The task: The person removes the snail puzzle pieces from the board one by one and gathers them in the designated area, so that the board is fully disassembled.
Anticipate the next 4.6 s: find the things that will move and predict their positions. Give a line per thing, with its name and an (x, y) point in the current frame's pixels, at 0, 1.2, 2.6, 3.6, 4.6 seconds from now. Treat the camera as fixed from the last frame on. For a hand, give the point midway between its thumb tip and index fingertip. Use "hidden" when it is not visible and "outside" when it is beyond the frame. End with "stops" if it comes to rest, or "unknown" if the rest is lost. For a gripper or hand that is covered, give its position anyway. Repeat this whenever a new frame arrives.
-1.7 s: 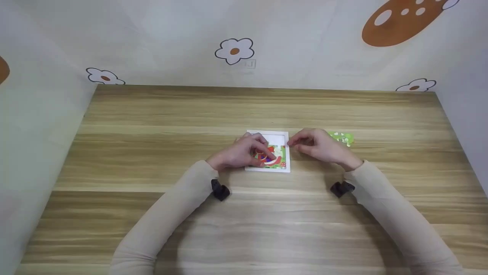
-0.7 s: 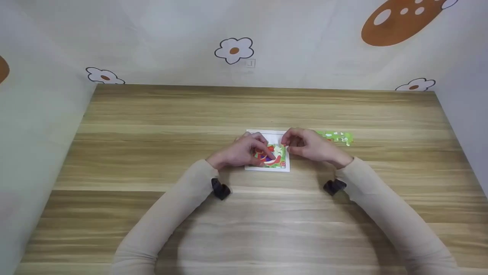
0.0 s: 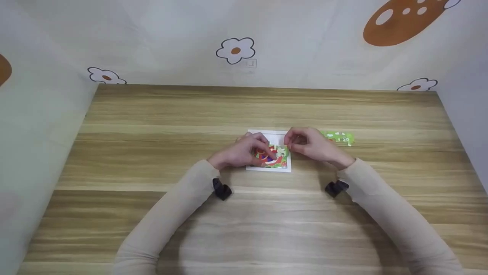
pale green snail-face puzzle piece: (281, 150) (304, 155) (345, 151) (351, 151) (350, 152)
right hand: (284, 148) (308, 152) (347, 148) (352, 148) (338, 143)

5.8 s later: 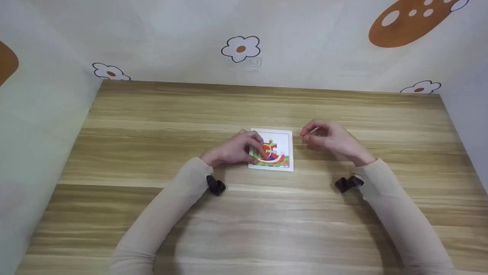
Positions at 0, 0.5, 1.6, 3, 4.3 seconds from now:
red and yellow snail-shell puzzle piece: (271, 149) (271, 149) (271, 149) (271, 148) (287, 145)
right hand: (300, 139) (287, 140) (273, 145) (274, 144) (290, 141)

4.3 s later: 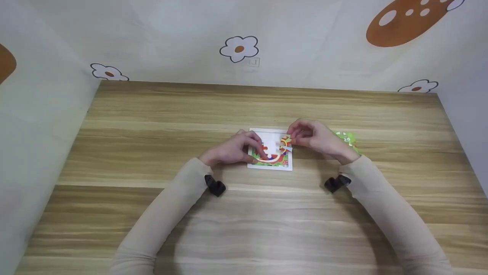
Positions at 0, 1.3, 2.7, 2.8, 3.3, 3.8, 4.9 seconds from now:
red and yellow snail-shell puzzle piece: (286, 144) (316, 146) (337, 149) (337, 150) (337, 150) (337, 151) hidden
right hand: (289, 140) (317, 142) (337, 144) (337, 145) (336, 145) (330, 144) (293, 143)

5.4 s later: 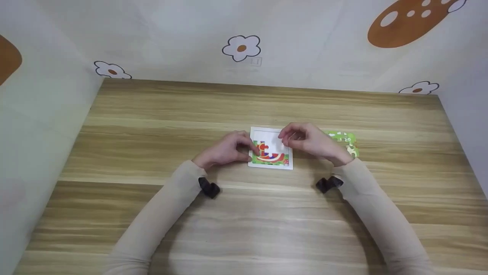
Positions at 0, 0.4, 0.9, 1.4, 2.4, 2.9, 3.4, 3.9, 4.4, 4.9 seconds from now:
green-edged orange shell puzzle piece: (260, 147) (260, 147) (260, 147) (260, 146) (262, 145) (270, 142) (280, 142) (294, 141) (307, 146) (320, 148)
right hand: (280, 144) (270, 147) (264, 148) (264, 146) (265, 144) (273, 142) (283, 141) (297, 140) (309, 144) (321, 146)

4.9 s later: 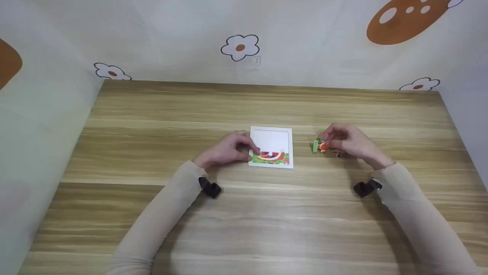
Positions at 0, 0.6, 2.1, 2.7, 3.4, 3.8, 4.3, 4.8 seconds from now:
green-edged orange shell puzzle piece: (320, 147) (324, 148) (323, 149) (323, 149) hidden hidden (330, 142) (330, 142)
left hand: (252, 159) (251, 159) (251, 159) (252, 160) (261, 159) (270, 160) stops
right hand: (321, 145) (325, 145) (325, 146) (318, 146) (301, 151) (294, 153) (288, 155) (288, 156)

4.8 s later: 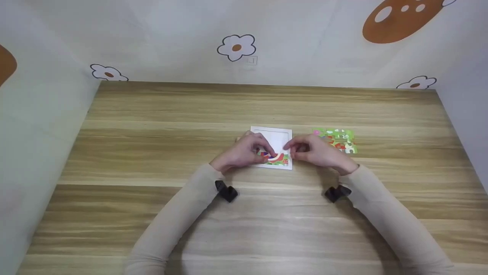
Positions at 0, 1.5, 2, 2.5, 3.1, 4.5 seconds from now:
green and red corner puzzle piece: (281, 159) (281, 158) (282, 158) (292, 155) (318, 150) (354, 159)
right hand: (285, 155) (283, 157) (284, 156) (295, 150) (320, 145) (351, 154)

